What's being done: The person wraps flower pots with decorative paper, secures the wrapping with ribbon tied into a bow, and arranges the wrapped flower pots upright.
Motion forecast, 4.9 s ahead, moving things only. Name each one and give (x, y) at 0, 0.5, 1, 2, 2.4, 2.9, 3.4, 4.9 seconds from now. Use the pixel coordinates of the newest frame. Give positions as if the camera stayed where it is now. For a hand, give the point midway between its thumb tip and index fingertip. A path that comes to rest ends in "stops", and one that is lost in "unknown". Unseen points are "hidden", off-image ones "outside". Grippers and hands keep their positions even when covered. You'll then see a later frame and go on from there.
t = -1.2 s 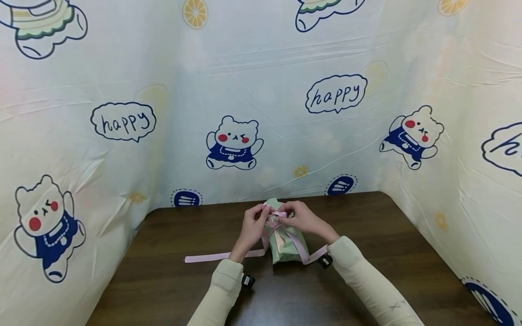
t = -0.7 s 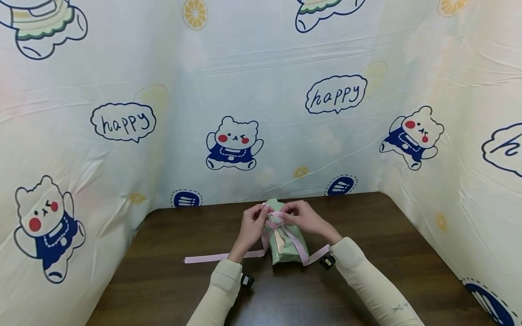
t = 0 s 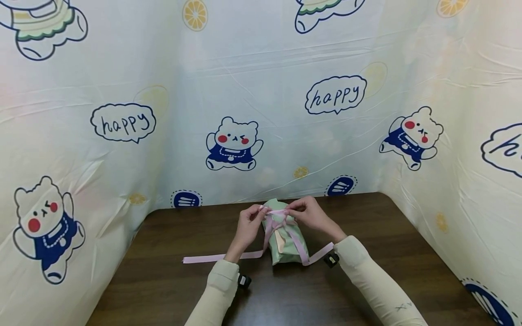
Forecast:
left hand: (261, 211) (259, 214) (256, 219) (248, 229) (246, 236) (244, 241) (243, 241) (257, 236)
right hand: (278, 213) (282, 208) (288, 210) (302, 219) (305, 224) (310, 229) (314, 231) (287, 232)

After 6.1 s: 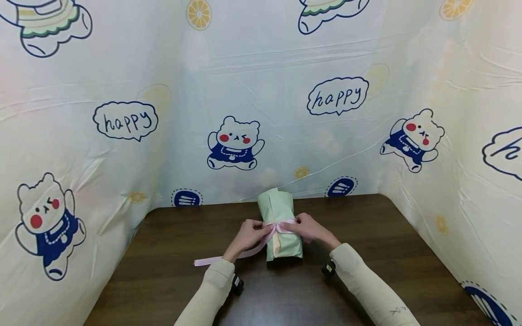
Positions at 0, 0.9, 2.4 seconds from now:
left hand: (264, 230) (259, 219) unknown
right hand: (280, 229) (272, 221) unknown

